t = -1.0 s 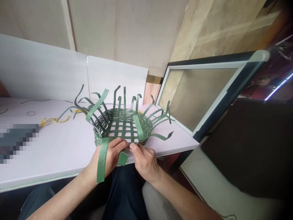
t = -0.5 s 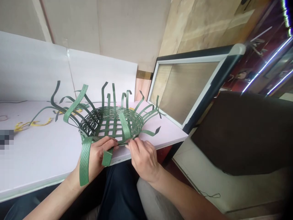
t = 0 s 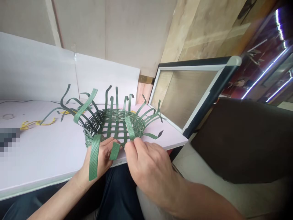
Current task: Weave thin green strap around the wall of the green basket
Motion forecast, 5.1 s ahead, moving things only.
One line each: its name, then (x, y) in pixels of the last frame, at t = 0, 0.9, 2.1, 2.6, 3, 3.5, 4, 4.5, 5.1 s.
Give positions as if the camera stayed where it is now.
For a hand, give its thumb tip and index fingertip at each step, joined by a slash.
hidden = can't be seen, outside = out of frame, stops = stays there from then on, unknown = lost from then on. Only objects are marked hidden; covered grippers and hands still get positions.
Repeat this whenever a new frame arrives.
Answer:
thin green strap: (123, 145) (143, 158) (164, 148) (165, 150) (165, 149) (172, 153) (129, 147) (140, 152) (152, 141)
left hand: (112, 148)/(114, 154) (116, 146)/(119, 149) (107, 162)/(113, 149) (124, 146)/(127, 145) (122, 145)/(124, 144) (122, 146)/(124, 145) (123, 145)/(123, 143) (123, 145)/(123, 145) (124, 144)/(124, 146)
right hand: (137, 149)/(132, 159) (170, 170)/(160, 176) (133, 143)/(129, 144) (133, 145)/(129, 145) (137, 147)/(131, 146) (142, 144)/(140, 147) (131, 153)/(129, 154) (146, 154)/(143, 160) (160, 138)/(162, 143)

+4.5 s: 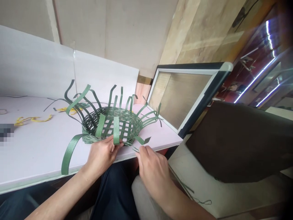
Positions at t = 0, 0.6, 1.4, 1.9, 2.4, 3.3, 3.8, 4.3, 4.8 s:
green woven basket: (112, 126) (113, 126) (116, 126) (119, 126) (119, 125) (119, 124) (119, 125) (122, 124) (122, 125)
thin green strap: (136, 150) (148, 140) (124, 144) (134, 144) (134, 143) (139, 145) (141, 144) (133, 141) (134, 139)
left hand: (121, 143)/(121, 143) (121, 143)/(121, 144) (117, 142)/(116, 142) (123, 148)/(128, 137) (127, 141)/(128, 142) (127, 141)/(127, 145) (126, 141)/(126, 143) (125, 139)/(123, 142) (126, 138)/(124, 142)
right hand: (142, 152)/(139, 157) (156, 137)/(159, 142) (133, 141)/(127, 144) (132, 142)/(129, 149) (135, 142)/(133, 146) (150, 131)/(145, 131) (144, 138)/(143, 135) (138, 142)/(131, 142) (138, 139)/(135, 139)

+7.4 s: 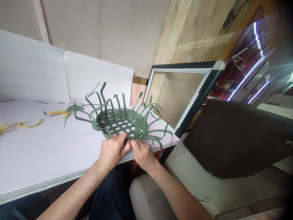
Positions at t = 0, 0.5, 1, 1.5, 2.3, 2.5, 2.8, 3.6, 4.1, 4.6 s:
green woven basket: (122, 125) (123, 125) (124, 125) (123, 124) (126, 126) (127, 126) (128, 126) (130, 127) stops
thin green strap: (130, 139) (132, 141) (139, 143) (140, 145) (136, 144) (136, 144) (134, 144) (133, 144) (131, 146) (131, 146)
left hand: (128, 140)/(123, 144) (129, 144)/(130, 143) (127, 141)/(124, 144) (128, 140)/(124, 143) (128, 137)/(125, 139) (127, 137)/(125, 138) (128, 136)/(125, 139) (129, 140)/(121, 148) (128, 140)/(119, 148) (127, 141)/(122, 148)
right hand: (134, 144)/(129, 143) (136, 143)/(134, 145) (146, 142)/(144, 148) (147, 139)/(146, 133) (140, 145)/(140, 133) (142, 145)/(140, 137) (142, 147)/(136, 135) (139, 146)/(137, 146) (139, 150)/(137, 150) (139, 155)/(136, 151)

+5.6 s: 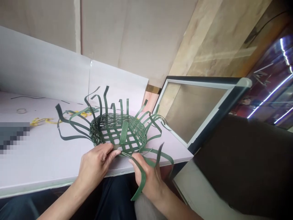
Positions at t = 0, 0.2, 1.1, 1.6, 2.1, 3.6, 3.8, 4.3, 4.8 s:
thin green strap: (125, 155) (125, 157) (133, 159) (135, 156) (134, 153) (137, 156) (138, 154) (144, 158) (147, 159)
left hand: (118, 151)/(108, 159) (117, 152)/(108, 160) (135, 162)/(125, 163) (135, 158)/(131, 159) (136, 157)/(129, 158) (132, 158)/(132, 156) (133, 156)/(130, 156) (134, 151)/(128, 157) (135, 151)/(129, 156)
right hand: (135, 162)/(130, 161) (138, 165)/(130, 162) (138, 164)/(134, 165) (138, 161)/(134, 159) (135, 162)/(130, 154) (152, 164)/(148, 159) (155, 165)/(151, 162) (149, 172)/(148, 171) (145, 169)/(150, 169)

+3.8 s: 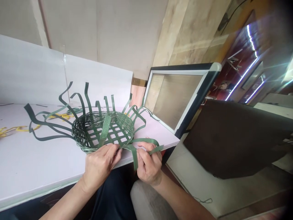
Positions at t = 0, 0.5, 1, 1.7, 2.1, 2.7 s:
thin green strap: (124, 147) (130, 150) (134, 150) (132, 146) (130, 144) (126, 144)
right hand: (140, 155)/(136, 153) (135, 162)/(134, 161) (132, 160)/(137, 159) (142, 149)/(137, 147) (136, 155)/(138, 150) (136, 148)/(137, 143)

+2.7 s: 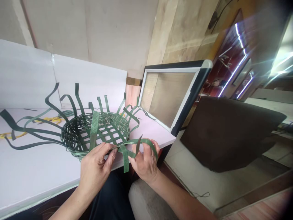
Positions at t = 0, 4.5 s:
right hand: (131, 149)/(132, 144) (114, 163)/(107, 162)

